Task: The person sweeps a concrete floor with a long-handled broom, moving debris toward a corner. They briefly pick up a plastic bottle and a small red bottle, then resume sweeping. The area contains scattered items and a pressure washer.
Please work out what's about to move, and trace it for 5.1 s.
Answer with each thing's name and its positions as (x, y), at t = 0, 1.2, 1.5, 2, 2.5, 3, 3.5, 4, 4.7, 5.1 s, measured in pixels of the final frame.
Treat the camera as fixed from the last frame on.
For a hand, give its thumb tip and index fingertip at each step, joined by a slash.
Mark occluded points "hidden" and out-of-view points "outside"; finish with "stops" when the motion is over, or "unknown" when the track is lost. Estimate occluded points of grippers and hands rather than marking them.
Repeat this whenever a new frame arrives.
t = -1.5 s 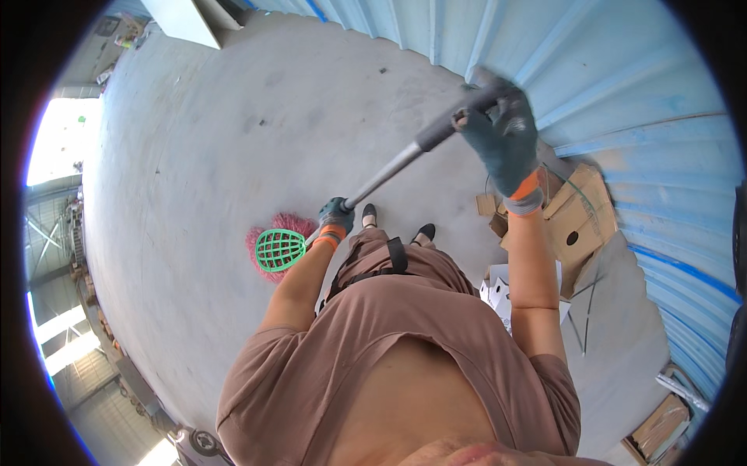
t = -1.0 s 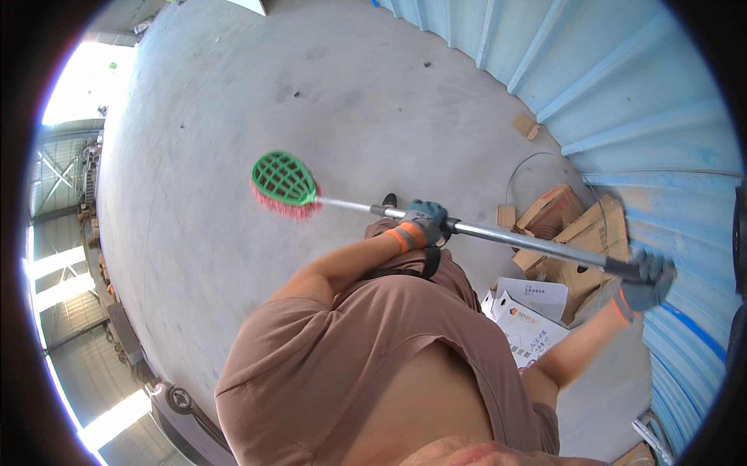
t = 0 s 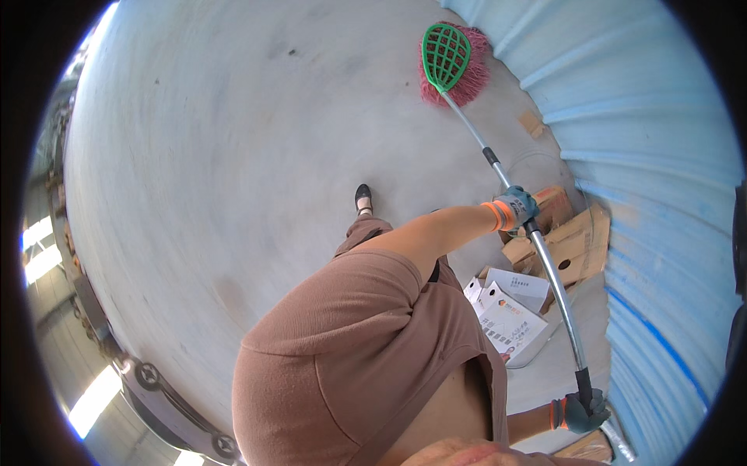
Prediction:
long-handled broom with green head and red bristles: (490, 156) (208, 157) (258, 104) (438, 58) (428, 53) (295, 15) (176, 69) (186, 27) outside outside
left hand: (518, 218)/(524, 218) (251, 155)/(260, 156) (295, 109)/(293, 116) (473, 87)/(473, 91) (462, 93)/(462, 95) (333, 24)/(333, 27) (211, 79)/(216, 81) (231, 31)/(229, 35) outside outside
right hand: (607, 410)/(601, 413) (375, 83)/(377, 102) (563, 135)/(554, 146) (664, 395)/(651, 402) (659, 402)/(659, 382) outside/(485, 6) outside outside unknown

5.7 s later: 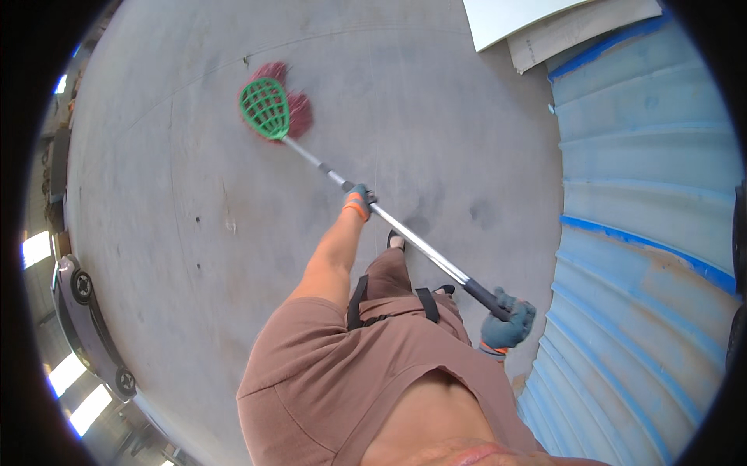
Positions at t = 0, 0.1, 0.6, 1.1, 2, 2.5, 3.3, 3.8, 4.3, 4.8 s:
long-handled broom with green head and red bristles: (327, 170) (308, 164) (387, 78) (509, 40) outside outside outside outside outside outside
left hand: (363, 187)/(362, 188) (344, 178)/(342, 181) (428, 113)/(425, 117) (539, 98)/(535, 98) (342, 37)/(341, 39) outside outside outside outside outside
right hand: (523, 302)/(518, 304) (504, 280)/(500, 282) (608, 251)/(602, 255) (667, 248)/(661, 252) outside outside outside outside outside outside

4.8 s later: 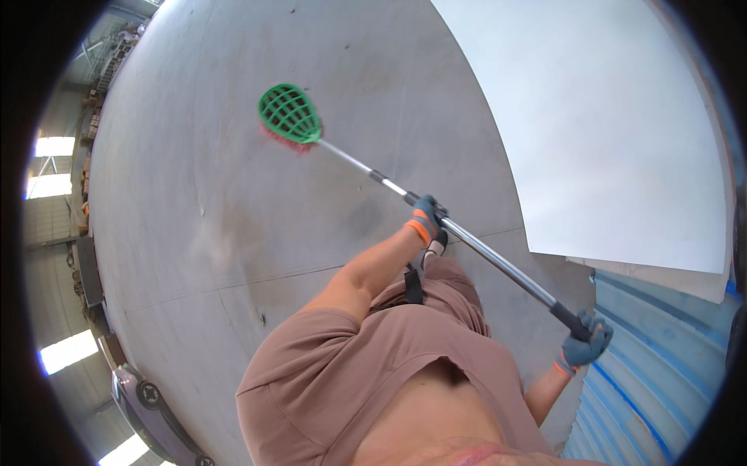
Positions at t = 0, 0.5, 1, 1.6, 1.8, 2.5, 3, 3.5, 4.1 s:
long-handled broom with green head and red bristles: (378, 176) (498, 160) (376, 100) (249, 125) (264, 123) (440, 86) (423, 62) (294, 50) (274, 48)
left hand: (435, 198)/(432, 202) (538, 219)/(538, 222) (431, 132)/(430, 137) (291, 149)/(288, 152) (311, 140)/(308, 142) (487, 128)/(488, 130) (463, 96)/(462, 99) (335, 74)/(333, 75) (316, 65)/(315, 67)
right hand: (602, 327)/(598, 330) (619, 418)/(613, 418) (592, 245)/(594, 254) (375, 92)/(377, 95) (430, 109)/(434, 114) (624, 279)/(626, 283) (583, 191)/(585, 191) (407, 13)/(408, 16) (396, 13)/(399, 14)

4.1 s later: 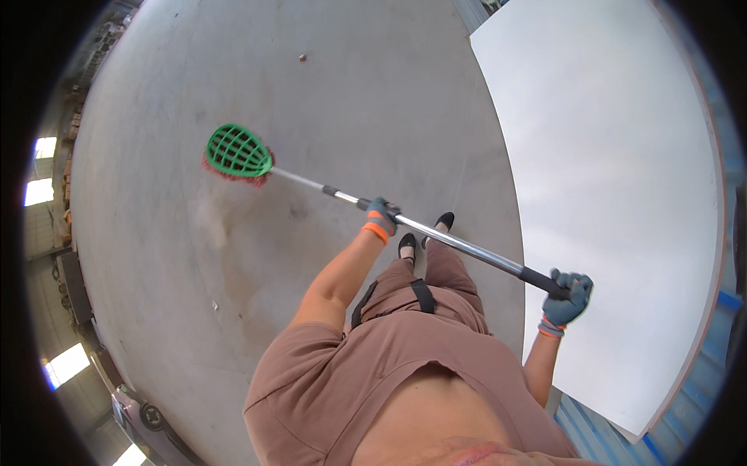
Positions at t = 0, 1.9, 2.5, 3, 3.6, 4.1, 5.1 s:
long-handled broom with green head and red bristles: (330, 191) (251, 124) (392, 68) (480, 72) (337, 5) (261, 1) outside
left hand: (385, 199)/(383, 204) (296, 146)/(293, 149) (451, 112)/(449, 113) (520, 130)/(517, 135) (380, 29)/(379, 32) (285, 31)/(282, 33) (465, 13)/(462, 19)
right hand: (577, 283)/(579, 285) (439, 91)/(444, 87) (638, 237)/(637, 240) (699, 273)/(693, 275) outside/(481, 2) outside (588, 8)/(573, 7)

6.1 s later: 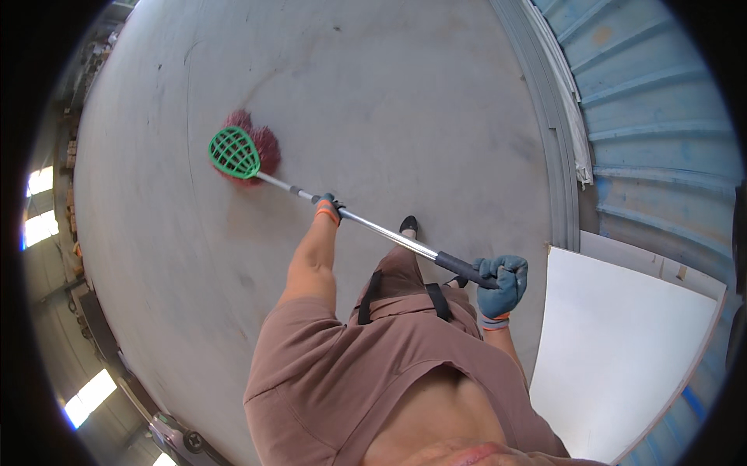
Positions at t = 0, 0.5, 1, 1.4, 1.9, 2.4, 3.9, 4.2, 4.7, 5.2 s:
long-handled broom with green head and red bristles: (296, 191) (384, 138) (550, 182) (567, 190) (451, 33) (266, 41) outside outside outside outside
left hand: (332, 194)/(329, 197) (434, 164)/(433, 167) (576, 247)/(572, 251) (580, 255)/(575, 256) (496, 77)/(494, 83) (297, 80)/(293, 81) (507, 7)/(498, 14) outside (264, 19)/(261, 22) outside
right hand: (504, 270)/(508, 267) (613, 308)/(615, 309) (608, 433)/(604, 435) (631, 445)/(624, 444) (659, 205)/(656, 206) (425, 10)/(425, 7) unknown

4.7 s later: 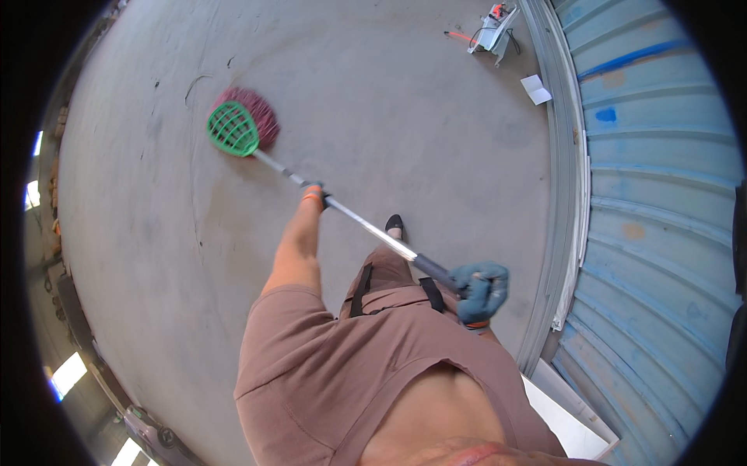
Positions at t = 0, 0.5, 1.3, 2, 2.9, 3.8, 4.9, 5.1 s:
long-handled broom with green head and red bristles: (288, 174) (317, 129) (517, 38) (312, 7) outside outside outside outside
left hand: (321, 182)/(317, 183) (360, 148)/(358, 153) (533, 92)/(527, 95) (358, 45)/(355, 50) (322, 11)/(317, 13) outside outside outside
right hand: (480, 275)/(482, 274) (564, 257)/(567, 258) (656, 242)/(654, 241) (501, 15)/(501, 15) outside outside outside outside

